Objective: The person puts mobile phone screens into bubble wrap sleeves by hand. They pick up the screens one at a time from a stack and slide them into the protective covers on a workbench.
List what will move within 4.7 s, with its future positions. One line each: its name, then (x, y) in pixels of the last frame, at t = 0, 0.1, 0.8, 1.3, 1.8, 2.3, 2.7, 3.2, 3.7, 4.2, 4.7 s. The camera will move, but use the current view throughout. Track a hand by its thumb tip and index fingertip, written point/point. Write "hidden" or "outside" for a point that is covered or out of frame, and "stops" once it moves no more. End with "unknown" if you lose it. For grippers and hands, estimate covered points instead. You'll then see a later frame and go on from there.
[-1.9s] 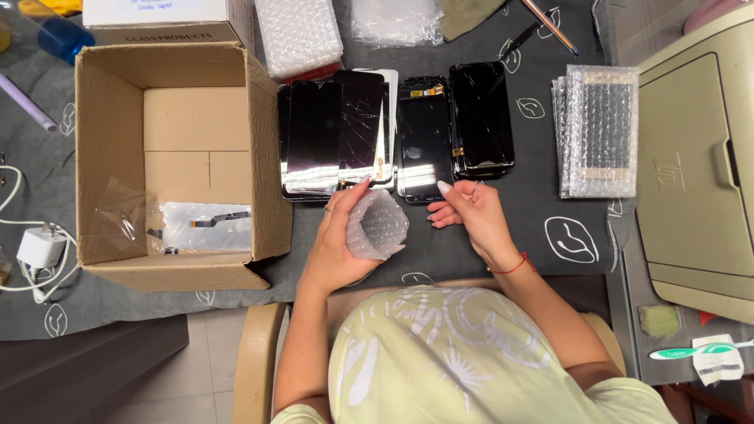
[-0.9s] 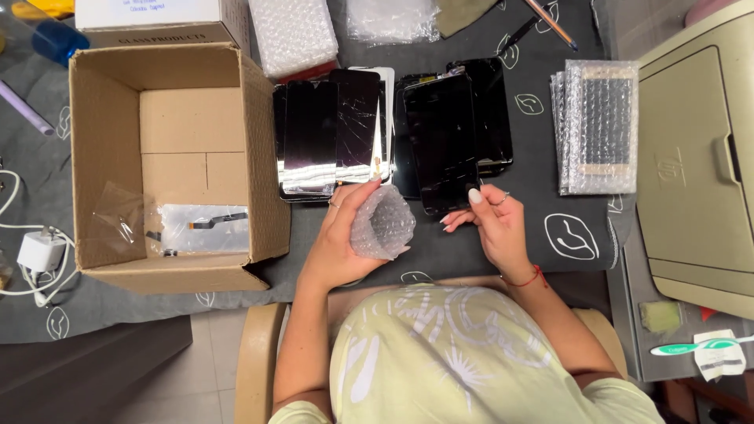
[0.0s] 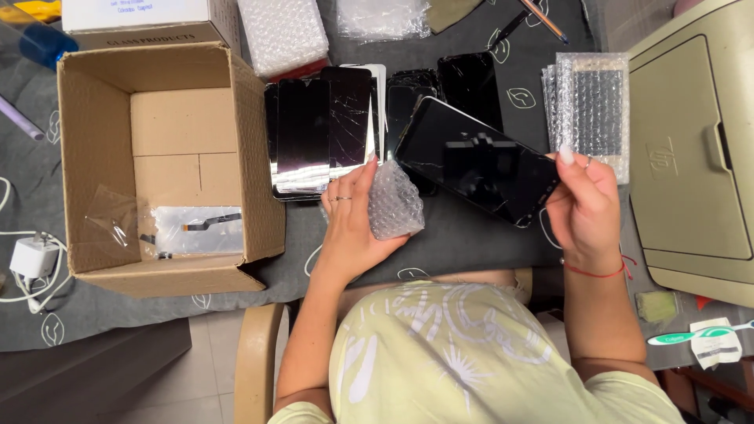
bubble wrap sleeve: (392, 201) (391, 202) (394, 199) (394, 205) (401, 208) (410, 209) (412, 212) (411, 215) (438, 222) (524, 216) (625, 133)
black phone screen: (477, 161) (474, 163) (489, 183) (482, 194) (466, 196) (441, 206) (418, 212) (413, 214) (438, 222) (521, 217) (619, 135)
left hand: (412, 234)/(373, 162) (413, 232)/(370, 159) (413, 225)/(374, 160) (421, 233)/(386, 164) (426, 243)/(400, 164) (435, 242)/(411, 164) (431, 240)/(413, 166) (427, 239)/(414, 170) (457, 248)/(465, 183) (531, 240)/(568, 197) (580, 162)/(578, 114)
right hand: (563, 154)/(538, 162) (561, 150)/(533, 162) (568, 142)/(552, 174) (548, 131)/(549, 180) (516, 134)/(514, 172) (453, 160)/(465, 206) (430, 189)/(439, 222) (433, 224)/(424, 210) (462, 238)/(460, 192) (566, 230)/(566, 210) (645, 179)/(656, 170)

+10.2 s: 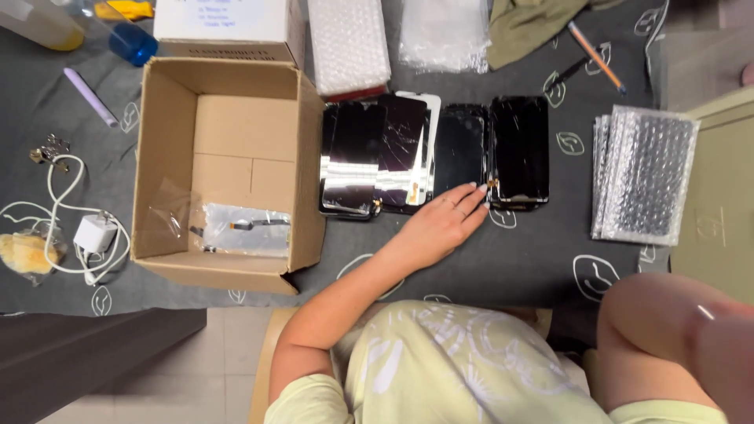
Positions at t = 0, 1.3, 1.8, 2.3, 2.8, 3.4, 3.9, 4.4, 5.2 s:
bubble wrap sleeve: (350, 40) (359, 15) (475, 162) (469, 206) (469, 194) (454, 176) (406, 158) (408, 162) (430, 182)
black phone screen: (459, 157) (459, 157) (459, 157) (459, 157) (459, 157) (459, 157) (459, 157) (470, 174) (537, 154)
left hand: (466, 221)/(483, 207) (482, 231)/(484, 211) (483, 222)/(508, 188) (467, 235)/(491, 171) (475, 227)/(467, 147) (466, 204)/(444, 139) (436, 179)/(399, 123) (435, 184)/(399, 131) (448, 220)/(418, 138)
right hand: (745, 236)/(684, 153) (403, 50)/(412, 55) (514, 144)/(520, 147) (506, 169)/(496, 171) (508, 179)/(495, 173) (501, 169)/(507, 148) (451, 236)/(458, 164) (470, 218)/(460, 198) (590, 129)/(600, 130)

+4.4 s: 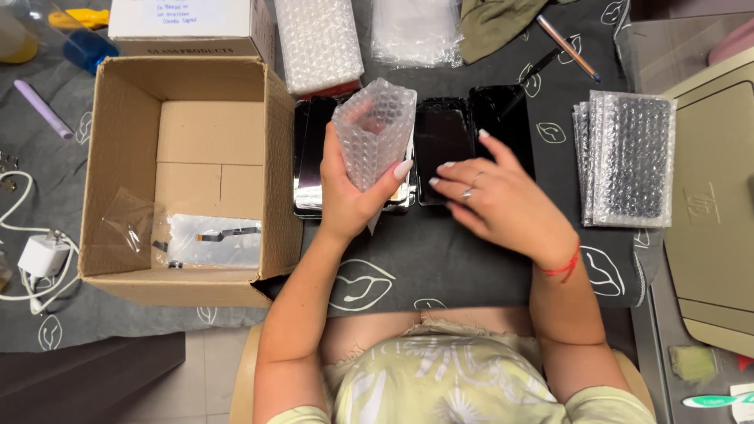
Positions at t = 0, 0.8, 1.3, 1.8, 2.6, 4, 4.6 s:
bubble wrap sleeve: (373, 137) (398, 153) (419, 173) (429, 196) (434, 197) (417, 209) (418, 207)
black phone screen: (444, 157) (509, 119) (558, 94) (607, 109) (591, 50) (480, 85) (432, 181)
left hand: (406, 163)/(364, 109) (423, 200)/(384, 113) (433, 219)/(410, 130) (449, 248)/(429, 137) (434, 253)/(447, 160) (404, 226)/(460, 178) (417, 221)/(457, 165)
right hand: (448, 206)/(437, 185) (562, 86)/(572, 84) (607, 133)/(649, 87) (731, 72)/(741, 138) (682, 33)/(647, 38) (463, 133)/(490, 85) (447, 155)/(457, 147)

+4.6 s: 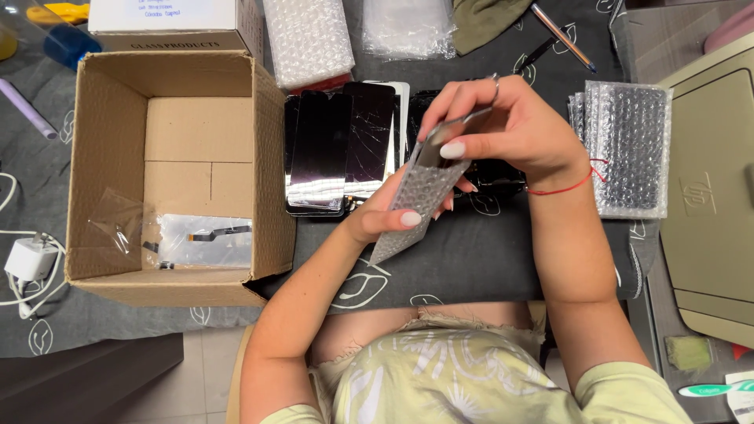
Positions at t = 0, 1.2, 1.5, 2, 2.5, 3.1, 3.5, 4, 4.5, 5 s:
bubble wrap sleeve: (416, 204) (459, 186) (504, 198) (649, 131) (635, 135) stops
black phone screen: (430, 177) (458, 186) (504, 198) (649, 131) (635, 135) stops
bubble wrap sleeve: (309, 39) (309, 39) (309, 39) (309, 39) (309, 39) (309, 39) (296, 28) (320, 7) (362, 102) (353, 139)
left hand: (414, 218)/(455, 159) (448, 179)/(433, 145) (460, 193)/(453, 174) (451, 178)/(452, 181) (474, 211)/(472, 210) (468, 240)/(450, 257) (454, 238)/(423, 255) (429, 204)/(418, 227) (294, 135)/(353, 85) (306, 148)/(377, 96)
right hand: (445, 149)/(455, 141) (478, 222)/(483, 205) (554, 211)/(553, 201) (696, 139)/(686, 140) (677, 153)/(687, 147) (379, 43)/(388, 46) (317, 47)/(354, 49) outside/(371, 15) (429, 120)/(425, 134) (450, 165)/(431, 197)

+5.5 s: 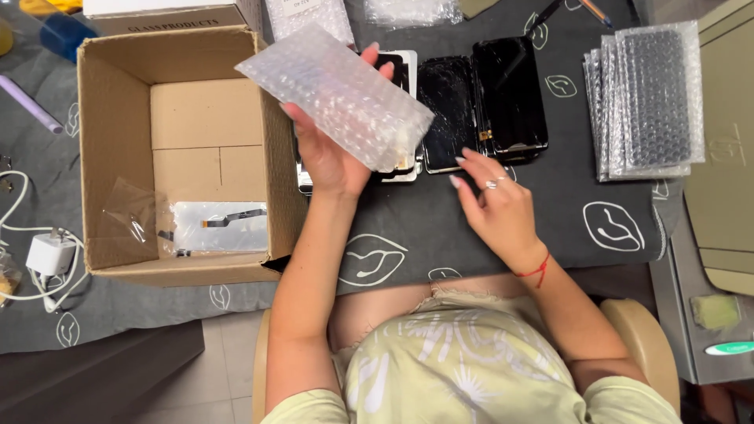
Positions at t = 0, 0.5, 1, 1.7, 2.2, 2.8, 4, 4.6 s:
bubble wrap sleeve: (337, 98) (333, 96) (360, 106) (377, 109) (376, 108) (374, 106) (446, 100) (454, 98)
cracked black phone screen: (449, 114) (449, 114) (449, 114) (449, 114) (449, 114) (448, 116) (566, 237) (502, 235)
left hand: (291, 113)/(343, 52) (276, 109)/(326, 47) (288, 97)/(390, 61) (311, 93)/(418, 70) (311, 93)/(415, 70) (311, 93)/(410, 67) (390, 81)/(471, 54) (395, 86)/(495, 71)
right hand: (458, 178)/(460, 165) (448, 183)/(453, 162) (452, 182)/(457, 155) (440, 188)/(452, 153) (443, 173)/(455, 138) (433, 175)/(457, 145) (559, 329)/(622, 275) (484, 304)/(542, 261)

